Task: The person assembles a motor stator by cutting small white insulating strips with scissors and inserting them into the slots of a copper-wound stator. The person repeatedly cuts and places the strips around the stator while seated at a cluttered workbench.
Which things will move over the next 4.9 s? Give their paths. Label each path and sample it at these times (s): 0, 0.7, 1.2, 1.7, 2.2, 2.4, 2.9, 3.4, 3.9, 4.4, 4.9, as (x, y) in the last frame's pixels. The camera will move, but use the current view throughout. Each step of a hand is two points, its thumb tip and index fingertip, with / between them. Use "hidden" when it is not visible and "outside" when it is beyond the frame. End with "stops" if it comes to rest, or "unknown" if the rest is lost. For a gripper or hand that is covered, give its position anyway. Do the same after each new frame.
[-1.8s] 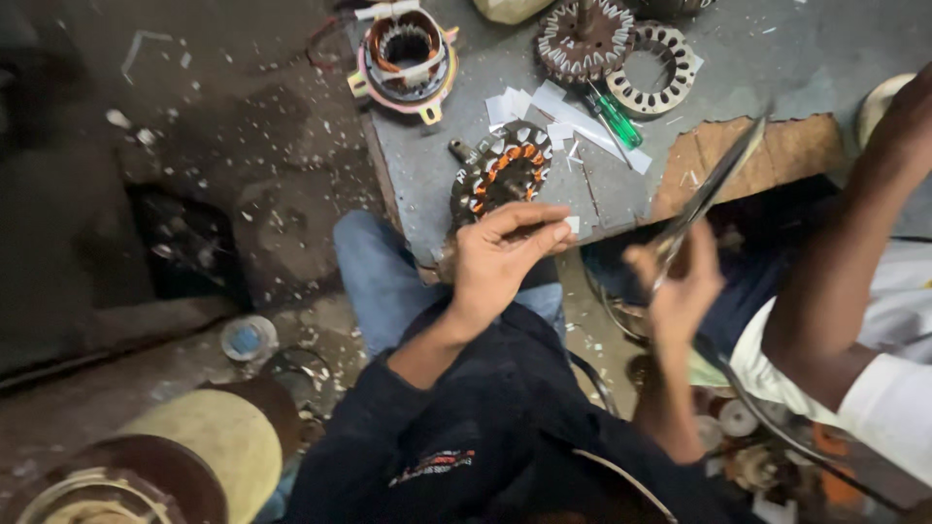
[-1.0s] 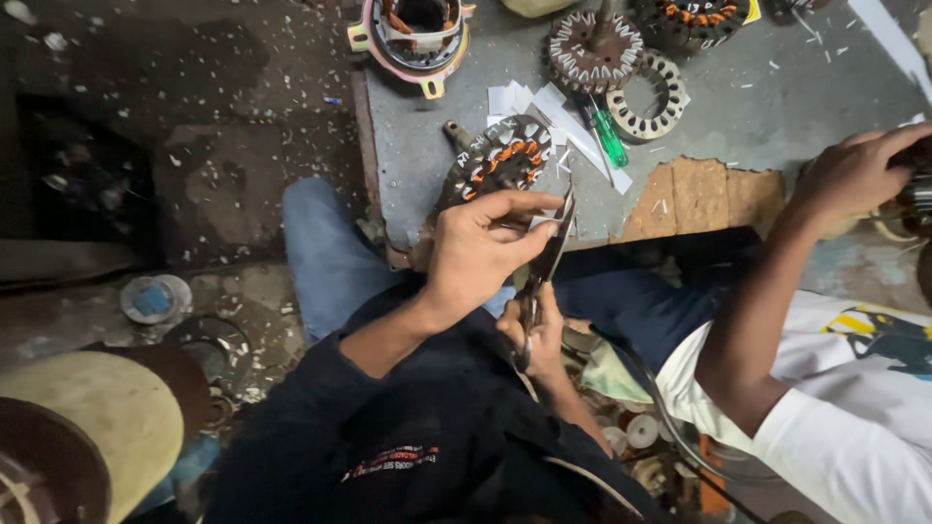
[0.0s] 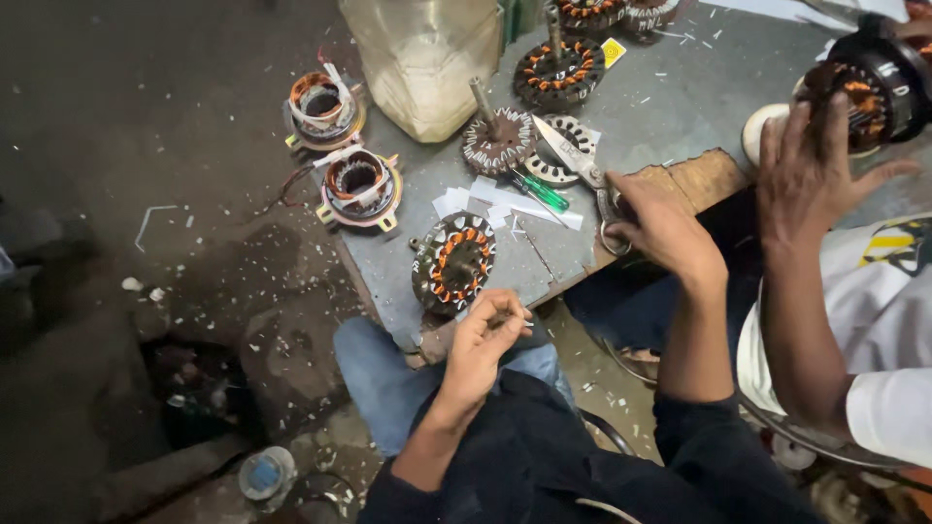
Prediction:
small white insulating strip: (526, 322) (530, 312) (478, 332) (428, 256) (423, 252) (430, 255) (419, 259) hidden hidden hidden hidden
left hand: (518, 318)/(524, 313) (522, 325)/(521, 311) (472, 328)/(467, 322) (411, 265)/(416, 249) (419, 267)/(423, 249) (419, 267)/(424, 249) (416, 266)/(420, 249) (432, 277)/(418, 253) (429, 255)/(418, 244) (441, 273)/(405, 255) (501, 305)/(502, 289)
right hand: (606, 227)/(605, 172) (541, 320)/(540, 304) (494, 339)/(480, 318) (439, 259)/(436, 245) (434, 263)/(431, 242) (438, 259)/(438, 243) (430, 260)/(430, 247) (491, 231)/(485, 219) (503, 220)/(486, 205) (522, 232)/(518, 216) (615, 239)/(620, 203)

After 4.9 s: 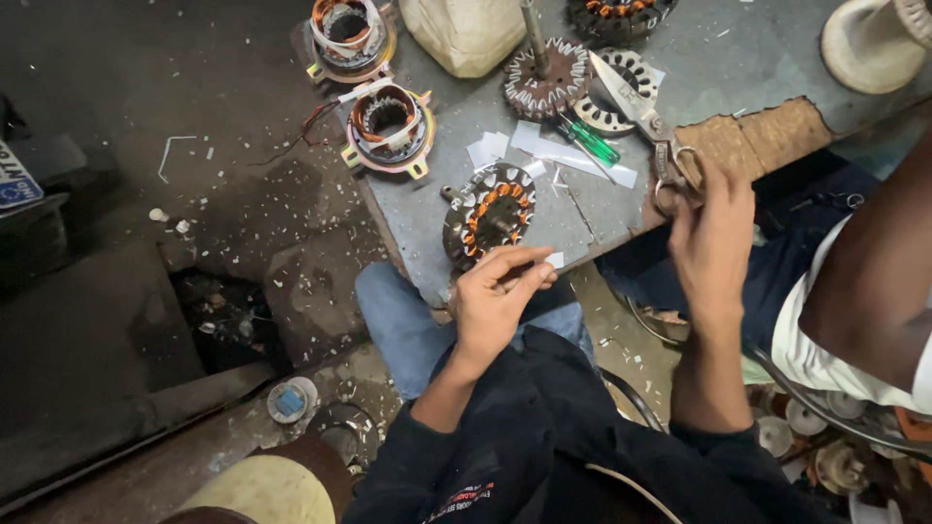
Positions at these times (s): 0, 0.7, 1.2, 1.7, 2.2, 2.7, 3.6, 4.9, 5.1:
large metal scissors: (654, 128) (678, 228) (596, 280) (610, 277) (668, 118) stops
copper-wound stator with shaft: (491, 215) (491, 215) (491, 215) (491, 215) (491, 215) (491, 215) (491, 215) (488, 196) (490, 191)
small white insulating strip: (553, 261) (575, 241) (575, 236) (579, 242) (584, 275) (599, 263) (528, 285) (470, 203) (466, 200)
left hand: (542, 267)/(544, 249) (573, 248)/(570, 226) (578, 240)/(574, 210) (577, 251)/(575, 221) (573, 272)/(575, 262) (587, 260)/(594, 254) (517, 280)/(514, 273) (464, 214)/(466, 191) (466, 211)/(466, 186)
right hand: (675, 200)/(690, 159) (632, 276)/(654, 242) (575, 352)/(577, 293) (578, 323)/(592, 275) (649, 183)/(689, 108) (602, 278)/(614, 245) (540, 290)/(529, 268) (479, 204)/(481, 191) (473, 199)/(476, 187)

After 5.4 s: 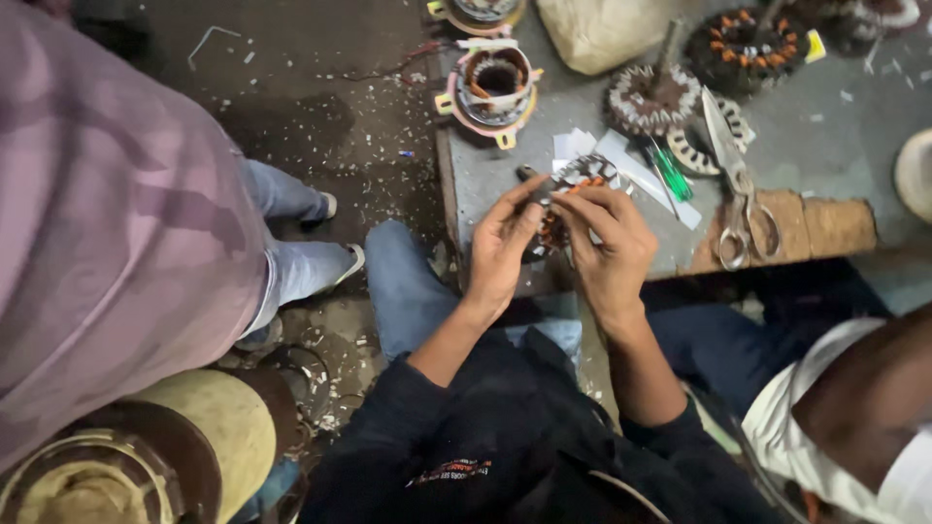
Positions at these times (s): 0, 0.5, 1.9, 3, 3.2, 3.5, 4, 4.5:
large metal scissors: (740, 180) (740, 180) (741, 187) (621, 305) (617, 306) (637, 307) (746, 174) (747, 176)
copper-wound stator with shaft: (575, 199) (542, 227) (577, 212) stops
small white insulating strip: hidden hidden (596, 270) (637, 260) (633, 261) (640, 265) (636, 291) (656, 285)
left hand: (537, 210)/(542, 182) (514, 200)/(515, 182) (588, 275)/(595, 259) (639, 265)/(641, 232) (638, 266)/(642, 233) (640, 274)/(644, 248) (626, 284)/(632, 280) (648, 276)/(656, 270)
right hand: (562, 208)/(568, 193) (645, 208)/(649, 190) (734, 254)/(755, 223) (587, 377)/(614, 299) (577, 354)/(596, 312) (599, 345)/(626, 297) (717, 232)/(772, 177) (654, 296)/(678, 275)

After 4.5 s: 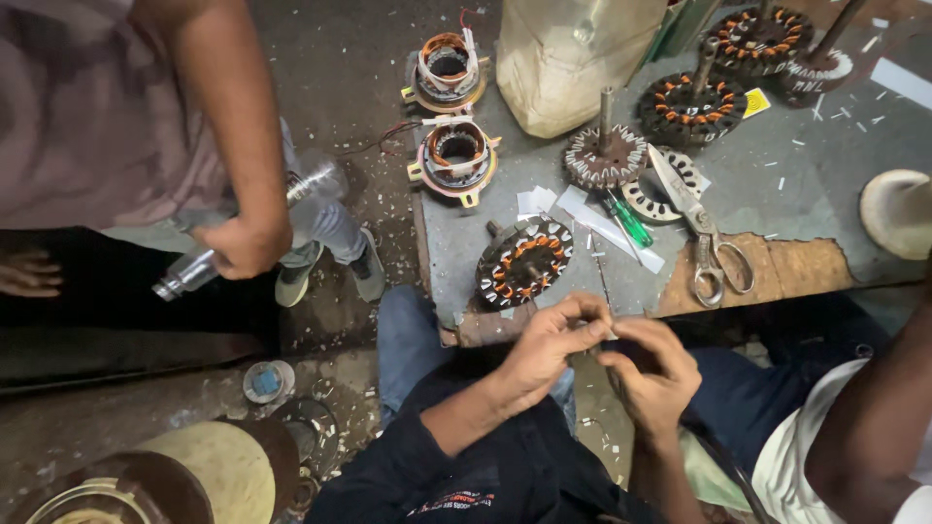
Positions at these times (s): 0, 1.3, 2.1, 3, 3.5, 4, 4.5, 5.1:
copper-wound stator with shaft: (526, 262) (526, 262) (521, 259) (514, 273) (509, 275) (509, 274) (526, 269) (526, 269)
small white insulating strip: (609, 335) (527, 296) (493, 269) hidden hidden hidden hidden hidden
small white insulating strip: hidden hidden hidden hidden hidden hidden (587, 310) (556, 339)
left hand: (599, 327)/(607, 320) (474, 296)/(473, 281) (484, 267)/(494, 252) (484, 282)/(476, 256) (468, 275)/(460, 259) (470, 274)/(464, 257) (525, 309)/(507, 282) (555, 330)/(557, 319)
right hand: (610, 346)/(629, 325) (533, 300)/(540, 286) (493, 277)/(501, 256) (599, 251)/(602, 237) (570, 255)/(534, 212) (587, 277)/(573, 254) (600, 324)/(613, 315) (710, 299)/(726, 262)

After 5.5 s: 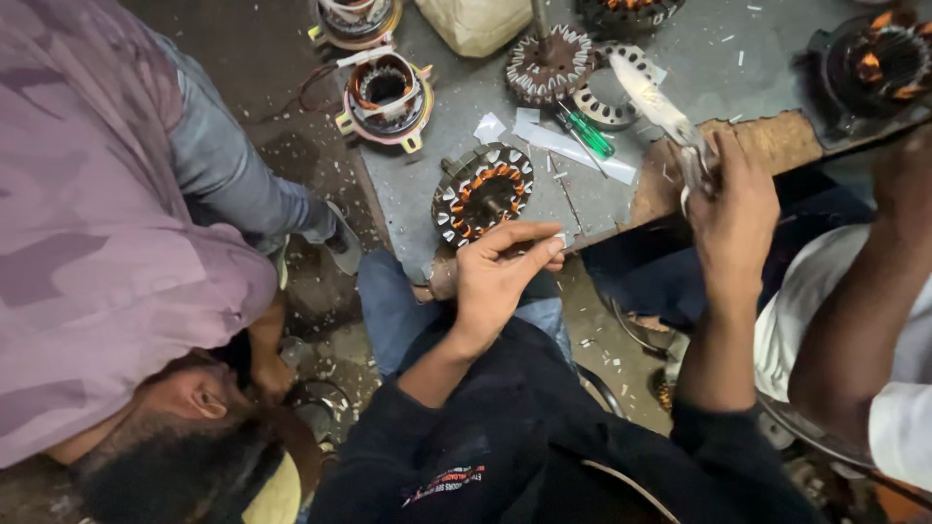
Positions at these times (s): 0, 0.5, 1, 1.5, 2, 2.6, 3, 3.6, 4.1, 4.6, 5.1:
large metal scissors: (681, 134) (588, 290) (601, 257) (650, 164) (654, 104) stops
copper-wound stator with shaft: (484, 196) (484, 196) (484, 196) (484, 196) (484, 196) (484, 196) (484, 196) (484, 196) (484, 196) (497, 202) (504, 217)
small white insulating strip: (558, 240) (573, 214) (575, 214) (565, 232) (580, 245) (597, 260) (562, 253) (520, 267) (559, 224) (513, 207) (518, 205)
left hand: (552, 245)/(555, 223) (576, 220)/(575, 192) (580, 219)/(580, 186) (559, 240)/(564, 225) (575, 287)/(574, 276) (582, 282)/(584, 252) (552, 259)/(551, 245) (518, 275)/(512, 270) (482, 214)/(449, 201) (503, 216)/(491, 185) (511, 230)/(501, 199)
right hand: (700, 187)/(719, 138) (575, 335)/(576, 285) (563, 313)/(582, 268) (620, 221)/(665, 163) (677, 172)/(678, 115) (601, 259)/(600, 248) (573, 259)/(569, 244) (541, 281)/(535, 264) (563, 232)/(571, 214) (519, 214)/(527, 198) (508, 227)/(528, 206)

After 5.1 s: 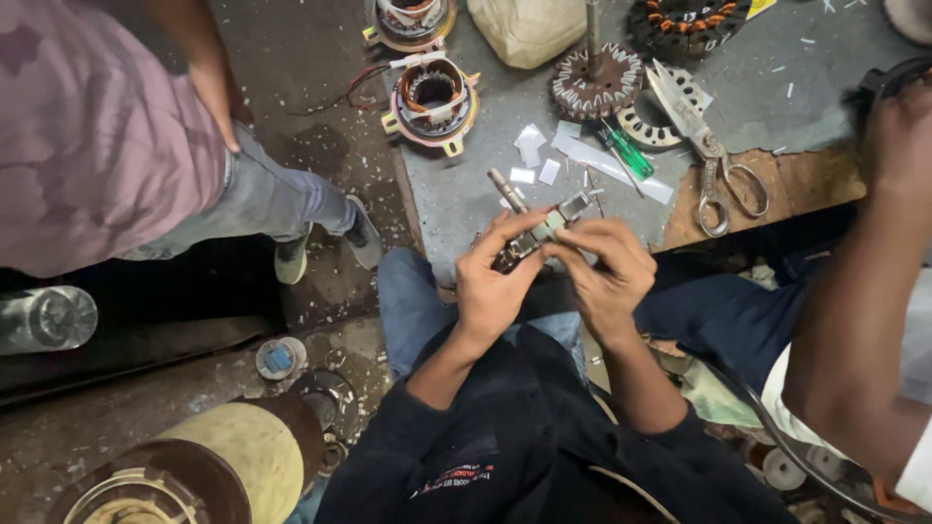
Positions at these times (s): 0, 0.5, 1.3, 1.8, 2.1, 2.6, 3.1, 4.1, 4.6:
copper-wound stator with shaft: (539, 233) (555, 268) (590, 280) (663, 168) (655, 162) stops
white insulating paper piece: hidden (512, 198) (512, 198) (512, 198) (512, 198) (512, 198) (512, 198) (479, 205) hidden
left hand: (545, 247)/(539, 216) (555, 278)/(543, 257) (600, 295)/(607, 268) (532, 266)/(552, 261) (554, 300)/(579, 304) (542, 300)/(563, 303) (545, 303)/(562, 305) (522, 285)/(557, 286) (516, 281)/(555, 277)
right hand: (543, 244)/(566, 226) (553, 280)/(613, 201) (591, 287)/(613, 239) (659, 164)/(684, 151) (661, 190)/(687, 175) (574, 206)/(573, 171) (559, 241)/(541, 201) (498, 240)/(465, 209) (549, 320)/(513, 290)

